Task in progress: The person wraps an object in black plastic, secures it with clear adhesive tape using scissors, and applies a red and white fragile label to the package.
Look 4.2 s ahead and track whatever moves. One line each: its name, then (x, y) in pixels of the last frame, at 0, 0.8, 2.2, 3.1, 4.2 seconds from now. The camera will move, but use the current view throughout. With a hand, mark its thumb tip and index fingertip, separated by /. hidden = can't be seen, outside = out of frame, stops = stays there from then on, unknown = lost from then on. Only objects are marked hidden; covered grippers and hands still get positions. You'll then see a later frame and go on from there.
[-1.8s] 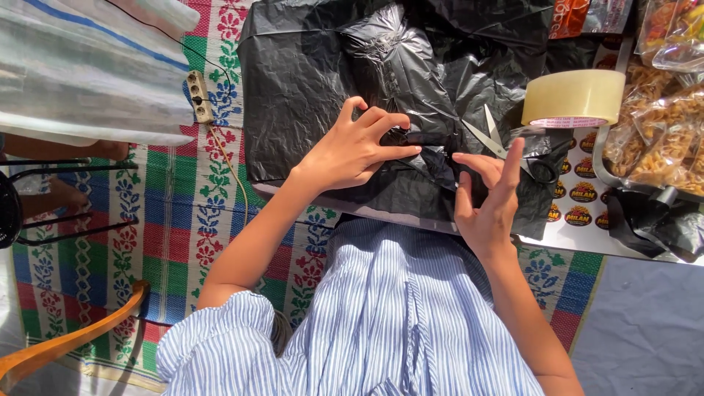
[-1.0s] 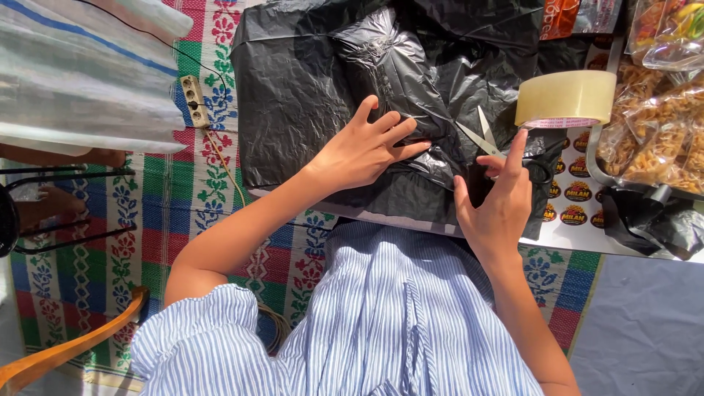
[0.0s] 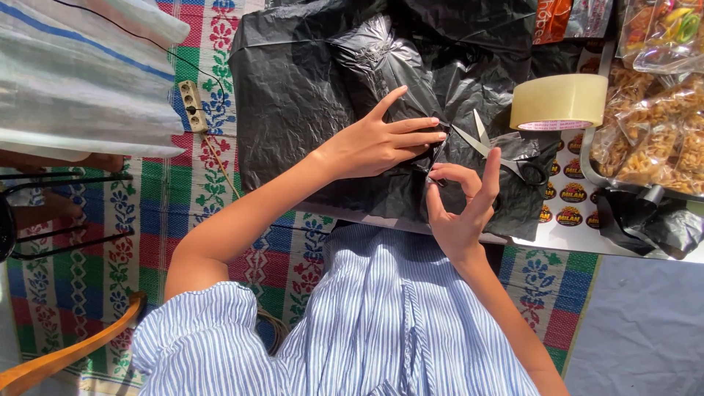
strip of clear tape: (506, 141) (537, 126) (504, 134) (464, 118) (462, 121)
left hand: (411, 148)/(427, 146) (426, 156)/(416, 148) (423, 146)/(411, 146) (398, 154)/(399, 151) (383, 171)/(385, 160)
right hand: (433, 177)/(500, 152) (437, 165)/(526, 133) (420, 168)/(494, 145) (408, 160)/(460, 133) (415, 181)/(459, 136)

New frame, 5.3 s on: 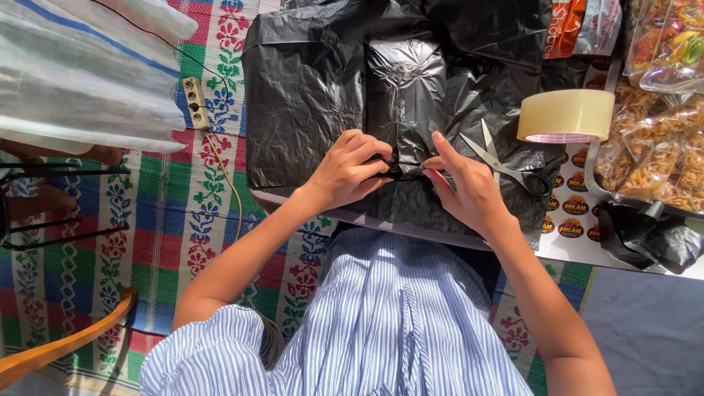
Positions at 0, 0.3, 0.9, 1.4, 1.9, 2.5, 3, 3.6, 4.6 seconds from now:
strip of clear tape: (444, 121) (456, 101) (444, 76) (453, 68) (463, 76) (474, 54) (428, 141) (412, 134) (402, 132)
left hand: (392, 173)/(379, 171) (389, 176)/(381, 177) (389, 173)/(377, 174) (373, 170)/(369, 164) (373, 163)/(375, 158) (397, 148)/(397, 144) (399, 146)/(403, 139) (398, 147)/(402, 136) (397, 146)/(397, 134)
right hand: (431, 170)/(437, 132) (422, 172)/(457, 118) (405, 156)/(441, 94) (405, 145)/(448, 87) (409, 138)/(459, 93) (409, 131)/(469, 74) (421, 143)/(424, 134) (411, 137)/(416, 135) (400, 137)/(418, 137)

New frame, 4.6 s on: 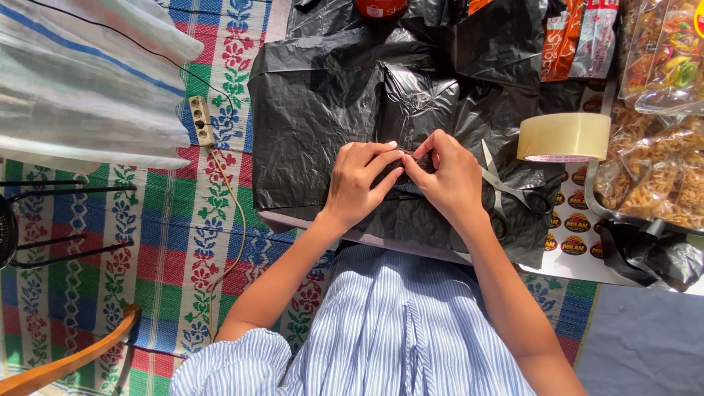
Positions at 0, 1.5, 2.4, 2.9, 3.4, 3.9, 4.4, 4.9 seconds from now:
black plastic-wrapped package: (418, 130) (418, 132) (415, 134) (417, 141) (413, 159) (411, 150) (416, 170) (438, 159)
left hand: (401, 168)/(400, 156) (416, 189)/(407, 148) (376, 185)/(369, 188) (384, 180)/(377, 197) (376, 171)/(369, 144) (435, 157)/(397, 109) (408, 160)/(381, 124) (339, 136)/(387, 125)
right hand: (404, 159)/(420, 159) (442, 177)/(430, 159) (445, 195)/(447, 202) (452, 187)/(453, 208) (484, 185)/(485, 149) (422, 160)/(453, 116) (416, 199)/(433, 156) (478, 209)/(445, 184)

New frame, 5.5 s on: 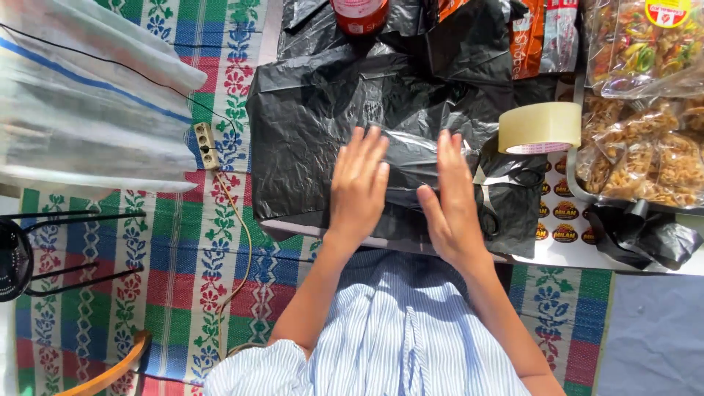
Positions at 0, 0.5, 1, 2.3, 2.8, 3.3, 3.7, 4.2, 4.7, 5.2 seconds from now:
black plastic-wrapped package: (405, 167) (417, 175) (414, 174) (380, 164) (386, 171) (395, 173) (392, 173) (392, 177) (401, 175) (417, 172)
black-handled scissors: (484, 180) (484, 180) (484, 180) (485, 201) (500, 194) (505, 207) (467, 186) (454, 182) (501, 184) (505, 179)
left hand: (386, 165)/(387, 136) (418, 171)/(404, 128) (355, 161)/(356, 152) (329, 156)/(327, 159) (336, 158)/(335, 160) (348, 158)/(347, 161) (347, 160)/(347, 163) (346, 163)/(348, 164) (351, 162)/(355, 151) (376, 164)/(351, 133)
right hand: (421, 187)/(438, 139) (399, 200)/(433, 155) (457, 206)/(474, 176) (489, 208)/(497, 200) (497, 201)/(506, 197) (511, 211)/(497, 201) (494, 194)/(459, 169) (471, 181)/(445, 163) (501, 198)/(505, 173) (499, 195)/(510, 175)

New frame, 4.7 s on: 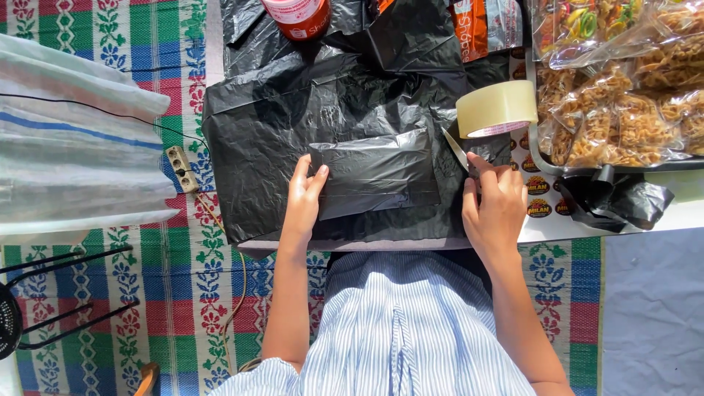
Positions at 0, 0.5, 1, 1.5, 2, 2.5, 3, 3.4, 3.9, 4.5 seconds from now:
black plastic-wrapped package: (372, 173) (385, 168) stops
red and white fragile tape roll: (295, 9) (295, 9) (295, 9) (295, 9) (295, 9) outside outside outside outside (315, 29)
left hand: (317, 168)/(321, 156) (339, 168)/(310, 140) (394, 171)/(388, 134) (396, 174)/(362, 131) (325, 67)/(249, 19) (318, 2)/outside (320, 6)/outside (319, 3)/outside outside (316, 57)/(314, 20)
right hand: (471, 182)/(470, 156) (468, 179)/(476, 157) (384, 181)/(385, 141) (388, 191)/(400, 139) (394, 193)/(406, 140) (396, 195)/(406, 141) (398, 191)/(408, 140) (399, 189)/(408, 141) (396, 188)/(404, 140) (395, 193)/(402, 145)

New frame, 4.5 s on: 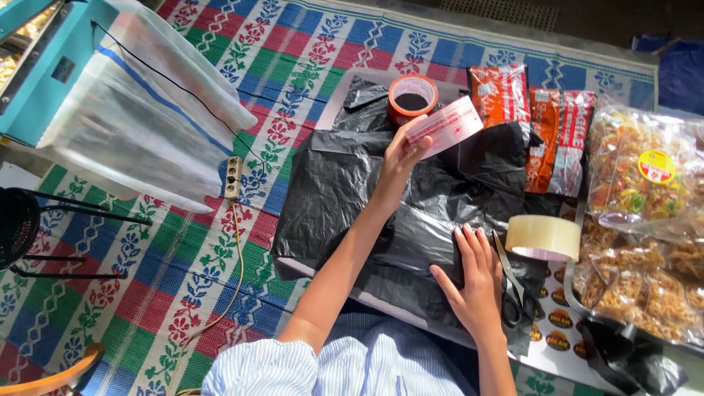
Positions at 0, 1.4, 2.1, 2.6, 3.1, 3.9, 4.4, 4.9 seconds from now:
red and white fragile tape roll: (444, 126) (451, 202) (463, 207) (463, 205) (453, 200) (425, 241) (424, 286) (450, 292)
left hand: (426, 142)/(427, 117) (414, 211)/(386, 178) (415, 210)/(394, 175) (415, 207)/(400, 167) (411, 203)/(393, 164) (385, 243)/(400, 216) (390, 259)/(430, 267) (404, 247)/(449, 237)
right hand: (436, 269)/(456, 232) (634, 368)/(623, 357) outside outside outside (472, 260)/(474, 249) (426, 317)/(451, 274) (445, 314)/(472, 274)

